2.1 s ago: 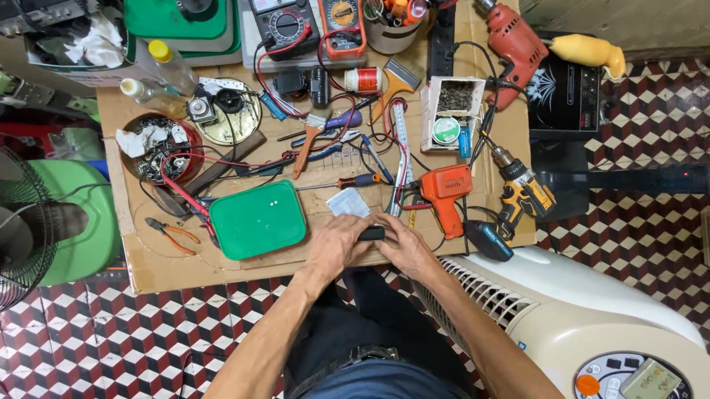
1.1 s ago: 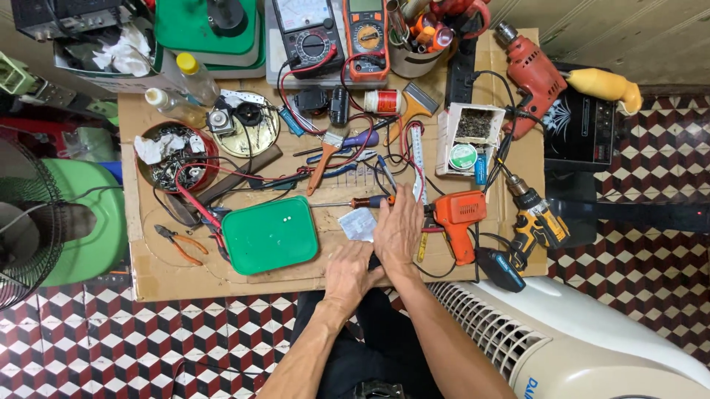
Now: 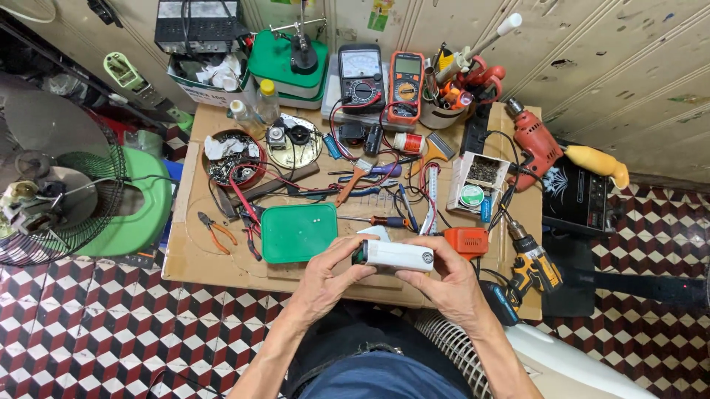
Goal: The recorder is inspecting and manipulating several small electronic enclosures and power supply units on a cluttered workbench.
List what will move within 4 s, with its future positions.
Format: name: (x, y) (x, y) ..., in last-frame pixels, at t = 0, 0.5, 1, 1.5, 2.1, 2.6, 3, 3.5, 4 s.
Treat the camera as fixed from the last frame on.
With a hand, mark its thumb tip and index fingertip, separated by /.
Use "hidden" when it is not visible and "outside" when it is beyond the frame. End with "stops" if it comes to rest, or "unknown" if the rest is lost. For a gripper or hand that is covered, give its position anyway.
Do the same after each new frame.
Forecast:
white vented electronic enclosure with black panel: (395, 256) (395, 241) (384, 240) (395, 249) (380, 250) (358, 250) (349, 251) (321, 282) (315, 289)
left hand: (372, 273)/(373, 237) (375, 255)/(376, 229) (370, 247)/(367, 218) (377, 247)/(366, 224) (349, 219)/(354, 209) (334, 215)/(352, 210) (328, 220)/(350, 212) (314, 280)/(310, 265) (323, 300)/(316, 275)
right hand: (402, 278)/(406, 247) (394, 270)/(406, 248) (416, 226)/(427, 192) (417, 232)/(421, 210) (384, 247)/(402, 213) (341, 264)/(364, 220) (329, 267)/(350, 224) (346, 297)/(347, 272) (332, 296)/(326, 269)

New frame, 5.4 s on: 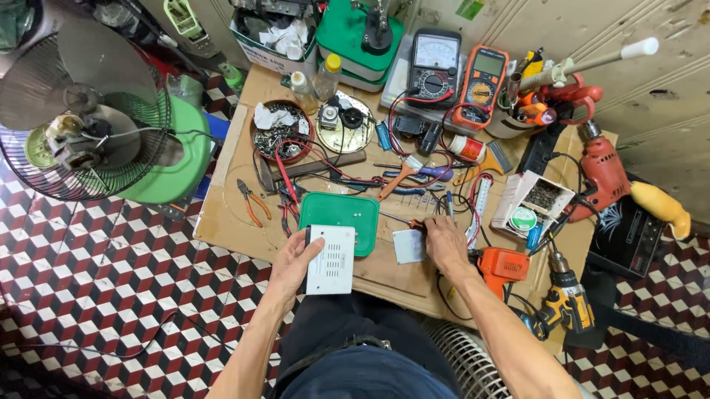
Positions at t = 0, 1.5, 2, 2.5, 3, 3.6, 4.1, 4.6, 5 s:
white vented electronic enclosure with black panel: (330, 259) (305, 233) (311, 233) (311, 235) (310, 234) (309, 234) (312, 213) (301, 212) (296, 213)
screwdriver with orange and dark blue handle: (415, 224) (296, 200) (306, 202) (300, 202) (298, 203) (302, 204) (337, 194) (327, 232) (316, 233)
left hand: (321, 242)/(319, 231) (318, 217)/(313, 203) (322, 218)/(315, 205) (320, 218)/(315, 205) (321, 218)/(315, 205) (322, 216)/(316, 203) (326, 198)/(314, 183) (302, 245)/(295, 228) (331, 246)/(289, 227)
right hand: (431, 234)/(426, 225) (301, 220)/(292, 201) (304, 209)/(309, 197) (293, 213)/(295, 188) (299, 213)/(297, 198) (302, 213)/(305, 195) (333, 203)/(348, 187) (328, 239)/(339, 218) (317, 237)/(327, 220)

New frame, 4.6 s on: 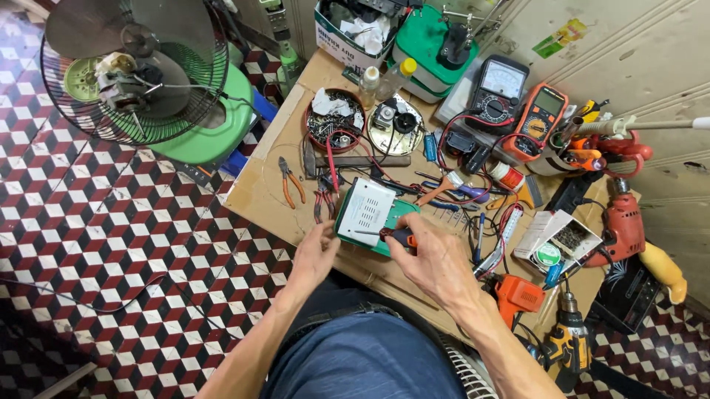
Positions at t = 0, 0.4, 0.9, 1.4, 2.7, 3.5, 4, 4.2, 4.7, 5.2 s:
white vented electronic enclosure with black panel: (366, 211) (360, 210) (361, 214) (363, 214) (371, 214) (372, 221) (387, 217) (391, 213) (384, 205) (375, 203)
screwdriver with orange and dark blue handle: (390, 235) (375, 233) (372, 238) hidden hidden (409, 243) (443, 249) (427, 268) stops
left hand: (337, 241)/(331, 222) (370, 247)/(330, 221) (372, 243)/(332, 223) (363, 249)/(336, 231) (366, 247)/(344, 232) (375, 254)/(330, 229) (386, 223)/(367, 181) (383, 223)/(361, 179) (379, 222)/(360, 183) (377, 218)/(359, 184)
right hand: (390, 242)/(402, 224) (374, 238)/(386, 223) (373, 246)/(383, 231) (347, 262)/(347, 248) (347, 251)/(351, 244) (402, 247)/(414, 239) (439, 242)/(445, 234) (410, 225)/(414, 218) (406, 220)/(409, 213) (377, 193)/(381, 192)

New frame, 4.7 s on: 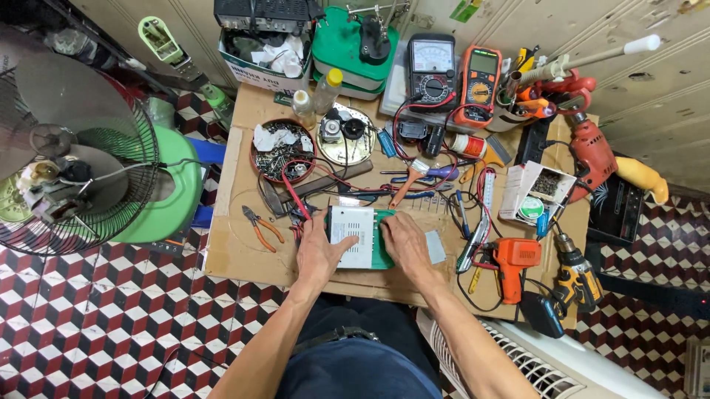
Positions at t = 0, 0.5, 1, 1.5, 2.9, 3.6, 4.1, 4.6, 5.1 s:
left hand: (356, 241)/(324, 208) (353, 237)/(324, 209) (351, 242)/(325, 209) (355, 241)/(324, 210) (355, 243)/(326, 211) (353, 222)/(342, 198) stops
right hand: (381, 229)/(382, 222) (344, 215)/(347, 211) (343, 209)/(349, 207) (344, 206)/(346, 192) (344, 213)/(341, 206) (360, 214)/(357, 206) stops

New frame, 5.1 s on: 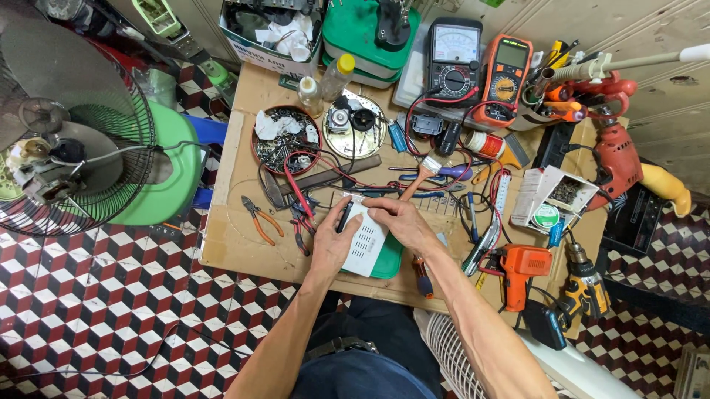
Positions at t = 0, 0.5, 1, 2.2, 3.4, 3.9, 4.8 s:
white vented electronic enclosure with black panel: (362, 237) (361, 237) (361, 237) (365, 242) (326, 234) (344, 234) (362, 238)
left hand: (360, 218)/(351, 197) (359, 219)/(349, 196) (358, 219)/(349, 197) (359, 221)/(352, 205) (296, 223)/(300, 212) (319, 224)/(315, 211) (341, 228)/(333, 217)
right hand: (369, 214)/(364, 206) (366, 215)/(363, 206) (364, 215)/(363, 207) (395, 239)/(394, 232) (403, 248)/(403, 238) (387, 240)/(390, 236) (370, 269)/(374, 268)

